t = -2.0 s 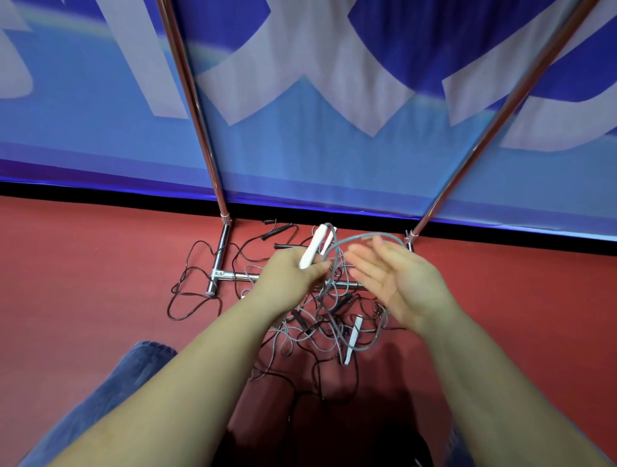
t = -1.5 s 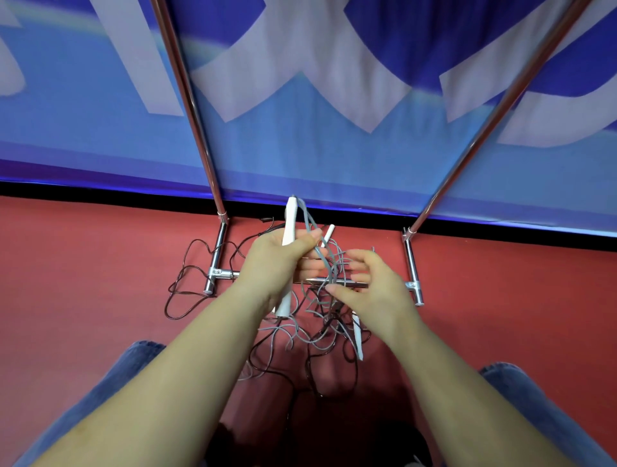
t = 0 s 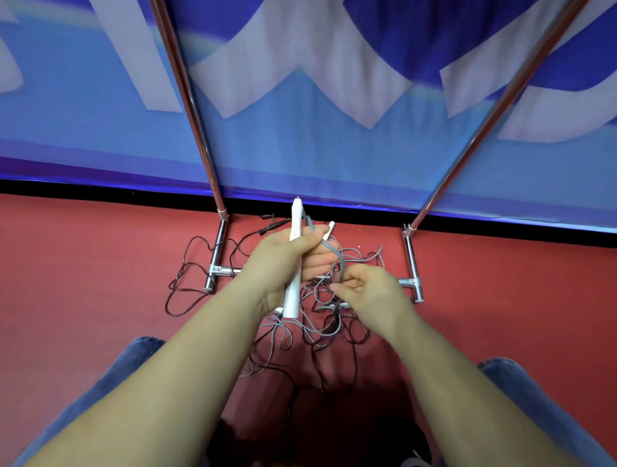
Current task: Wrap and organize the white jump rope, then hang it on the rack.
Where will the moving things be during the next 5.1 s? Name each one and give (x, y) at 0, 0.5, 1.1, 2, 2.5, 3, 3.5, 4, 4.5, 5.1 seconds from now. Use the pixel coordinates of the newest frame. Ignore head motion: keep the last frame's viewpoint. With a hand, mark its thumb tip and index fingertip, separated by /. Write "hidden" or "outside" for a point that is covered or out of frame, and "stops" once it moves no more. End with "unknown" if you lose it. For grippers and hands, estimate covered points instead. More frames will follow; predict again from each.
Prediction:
white-handled jump rope with gray cord: (297, 265) (317, 259) (295, 266) (300, 259) (312, 257) (295, 268) (306, 261) (301, 260) (313, 261) (297, 264)
left hand: (322, 231)/(330, 231) (341, 266)/(347, 259) (317, 227)/(320, 233) (325, 241)/(329, 240) (329, 262)/(340, 250) (318, 239)/(325, 238) (331, 245)/(338, 253) (323, 238)/(323, 244) (337, 260)/(344, 256) (321, 227)/(330, 220)
right hand: (329, 286)/(328, 286) (362, 239)/(353, 243) (337, 285)/(335, 290) (344, 250)/(342, 242) (352, 246)/(349, 252) (339, 273)/(335, 250) (359, 245)/(347, 246) (335, 278)/(331, 259) (360, 237)/(352, 247) (333, 286)/(333, 294)

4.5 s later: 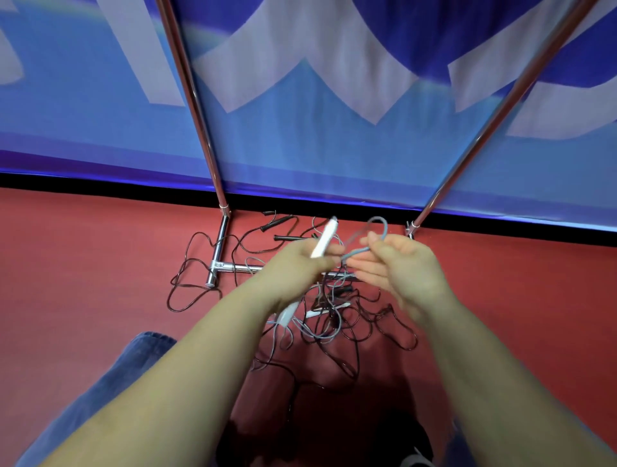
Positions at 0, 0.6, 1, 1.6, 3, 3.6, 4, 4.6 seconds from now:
white-handled jump rope with gray cord: (317, 258) (301, 260) (320, 260) (303, 259) (329, 273) (306, 272) (325, 286) (369, 260)
left hand: (342, 257)/(349, 253) (327, 224)/(336, 216) (333, 270)/(338, 262) (333, 217)/(337, 219) (349, 280)/(355, 282) (320, 229)/(329, 228) (358, 260)/(361, 278) (357, 291)/(364, 297)
right hand: (366, 234)/(357, 244) (338, 283)/(337, 292) (377, 227)/(363, 237) (350, 274)/(349, 281) (385, 225)/(375, 226) (341, 268)/(341, 276) (371, 226)/(369, 237) (423, 202)/(427, 233)

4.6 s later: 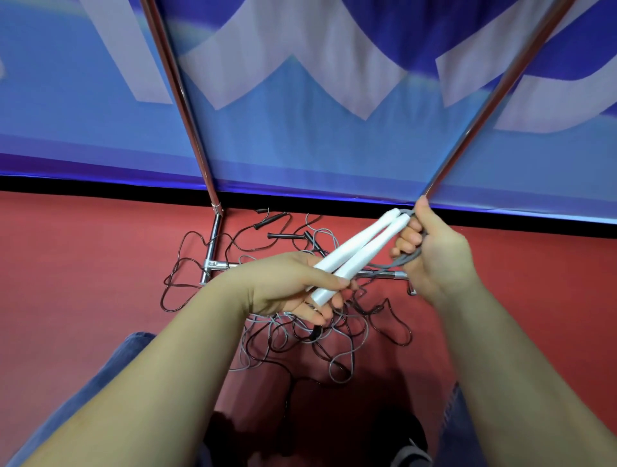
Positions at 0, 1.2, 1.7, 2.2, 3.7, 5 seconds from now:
white-handled jump rope with gray cord: (359, 255) (331, 278) (343, 267) (357, 253) (333, 286) (324, 272)
left hand: (347, 286)/(354, 292) (309, 300)/(304, 304) unknown
right hand: (411, 196)/(415, 227) (338, 255)/(353, 267) unknown

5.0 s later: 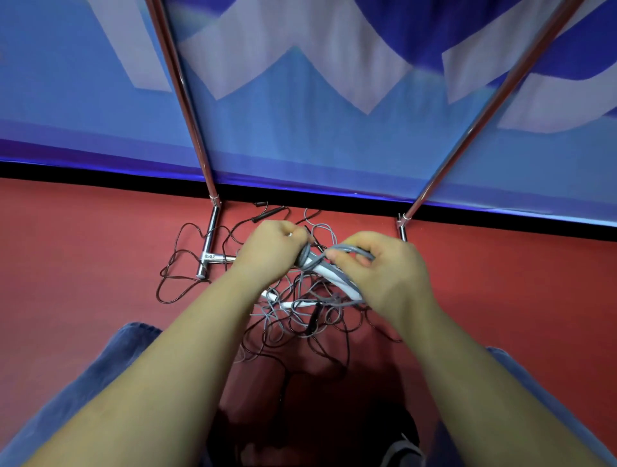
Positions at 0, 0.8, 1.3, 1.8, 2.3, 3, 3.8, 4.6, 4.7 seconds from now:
white-handled jump rope with gray cord: (323, 268) (351, 249) (319, 243) (325, 288) (345, 253) (311, 249) (341, 265) (313, 240) (318, 248)
left hand: (302, 230)/(314, 246) (320, 221)/(341, 236) (284, 214)/(296, 233) (322, 241)/(322, 264) (323, 214)/(329, 235) (289, 210)/(289, 236) (328, 219)/(334, 240) (284, 199)/(292, 221) (299, 205)/(306, 230)
right hand: (328, 244)/(335, 256) (333, 250)/(325, 280) (309, 270)/(323, 285) (311, 272)/(337, 299) (340, 238)/(340, 271) (313, 265)/(331, 278) (341, 237)/(347, 278) (324, 252)/(332, 263) (330, 249)/(332, 242)

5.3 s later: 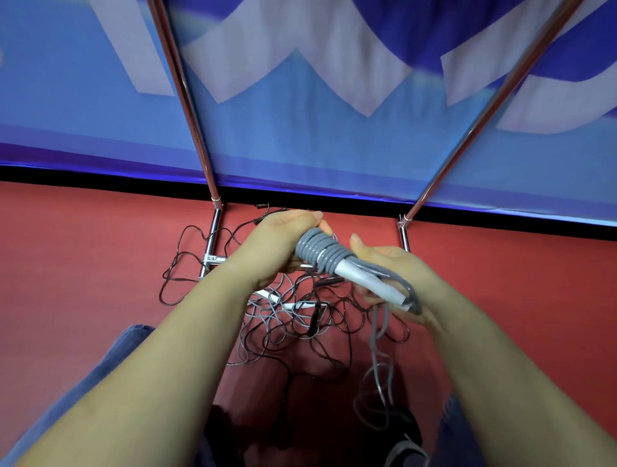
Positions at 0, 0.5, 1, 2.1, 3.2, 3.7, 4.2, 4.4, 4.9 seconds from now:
white-handled jump rope with gray cord: (339, 262) (327, 235) (323, 245) (335, 239) (309, 231) (322, 258) (330, 255) (329, 231) (328, 232)
left hand: (322, 212)/(331, 237) (290, 207)/(302, 219) (290, 205)/(303, 226) (302, 204)/(312, 221) (268, 193)/(282, 210) (298, 210)/(308, 233) (304, 202)/(314, 226) (291, 196)/(301, 215) (284, 208)/(303, 220)
right hand: (345, 246)/(346, 268) (331, 249)/(311, 277) (341, 246)/(341, 246) (361, 226)/(349, 241) (323, 258)/(329, 276) (348, 260)/(354, 278) (361, 252)/(362, 281) (355, 236)/(355, 254) (352, 225)/(341, 241)

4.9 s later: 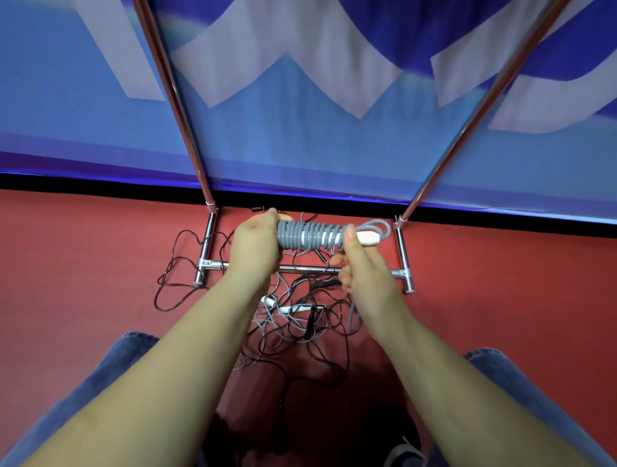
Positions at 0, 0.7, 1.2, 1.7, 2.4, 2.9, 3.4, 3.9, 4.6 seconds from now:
white-handled jump rope with gray cord: (318, 236) (325, 248) (309, 262) (301, 255) (325, 295) (329, 269) (317, 265) (320, 269) (316, 274)
left hand: (274, 213)/(293, 224) (321, 239)/(332, 269) (327, 282)/(319, 257) (326, 266)/(308, 245) (326, 319)/(341, 293) (334, 297)/(345, 265) (339, 249)/(337, 230) (335, 275)/(342, 240) (350, 273)/(346, 257)
right hand: (342, 228)/(331, 245) (358, 220)/(346, 251) (308, 253)/(319, 276) (321, 265)/(344, 284) (328, 266)/(345, 279) (345, 243)/(350, 263) (348, 230)/(337, 248) (338, 232)/(332, 251) (337, 232)/(324, 247)

